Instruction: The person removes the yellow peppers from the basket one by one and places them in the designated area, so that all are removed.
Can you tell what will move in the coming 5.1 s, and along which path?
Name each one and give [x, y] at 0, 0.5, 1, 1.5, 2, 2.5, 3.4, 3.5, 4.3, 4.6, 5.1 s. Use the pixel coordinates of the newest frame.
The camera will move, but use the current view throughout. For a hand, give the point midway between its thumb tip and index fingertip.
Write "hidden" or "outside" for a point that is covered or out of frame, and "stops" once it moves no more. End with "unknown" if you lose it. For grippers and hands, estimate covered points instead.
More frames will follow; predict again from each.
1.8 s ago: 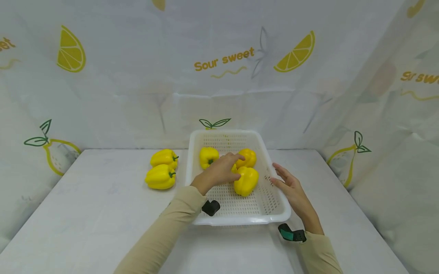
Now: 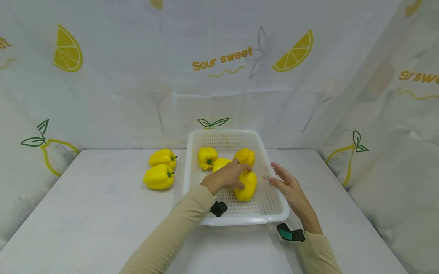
yellow bell pepper: [246, 186] [244, 191] [243, 192] [239, 196] [234, 199] [233, 194] [231, 182] [230, 180] [213, 174] [200, 174] [188, 175]
left hand: [253, 181] [250, 184] [257, 187] [252, 197] [250, 205] [249, 195] [243, 180] [242, 179] [221, 175] [209, 173] [195, 175]

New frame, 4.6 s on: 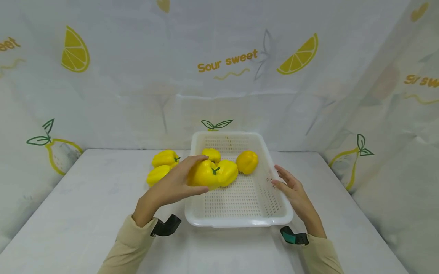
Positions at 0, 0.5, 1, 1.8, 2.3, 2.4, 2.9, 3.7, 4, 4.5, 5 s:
yellow bell pepper: [204, 175] [192, 176] [184, 179] [167, 181] [163, 184] [163, 185] [162, 189] [159, 197] stops
left hand: [213, 175] [199, 176] [190, 179] [174, 181] [170, 184] [170, 185] [170, 190] [167, 199] stops

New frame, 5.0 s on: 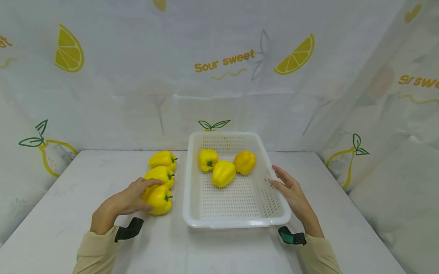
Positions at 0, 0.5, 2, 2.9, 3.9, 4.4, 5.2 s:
left hand: [162, 199] [161, 200] [178, 176] [201, 160] [224, 157] [232, 161] [233, 168]

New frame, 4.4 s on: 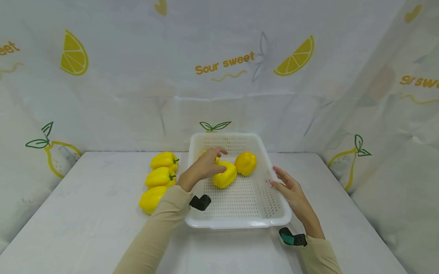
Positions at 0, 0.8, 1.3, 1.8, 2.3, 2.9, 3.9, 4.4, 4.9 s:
yellow bell pepper: [225, 174] [225, 174] [224, 176] [224, 178] [224, 183] [220, 186] [223, 182] [221, 174] [214, 166]
left hand: [232, 162] [234, 169] [232, 172] [230, 176] [232, 183] [235, 186] [236, 180] [233, 172] [226, 164]

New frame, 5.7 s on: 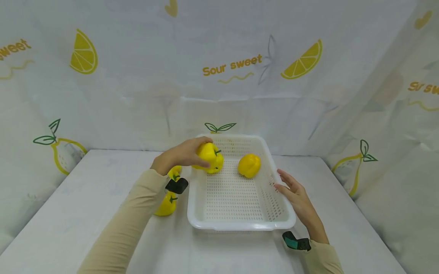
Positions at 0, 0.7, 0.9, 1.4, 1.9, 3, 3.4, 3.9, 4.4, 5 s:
yellow bell pepper: [204, 155] [191, 153] [188, 152] [176, 152] [165, 152] [145, 151] [141, 154] [141, 157] [141, 161] [141, 164]
left hand: [215, 154] [203, 151] [198, 150] [185, 150] [174, 151] [152, 149] [147, 153] [147, 156] [148, 159] [147, 161]

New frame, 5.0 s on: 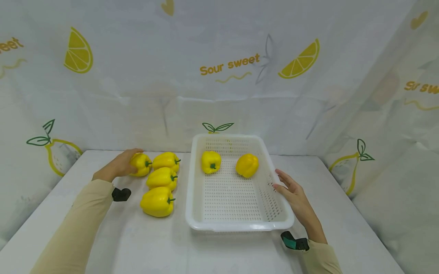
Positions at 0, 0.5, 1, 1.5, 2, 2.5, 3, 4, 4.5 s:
left hand: [144, 162] [149, 156] [160, 151] [172, 149] [185, 149] [200, 149] [209, 153] [224, 152] [228, 157]

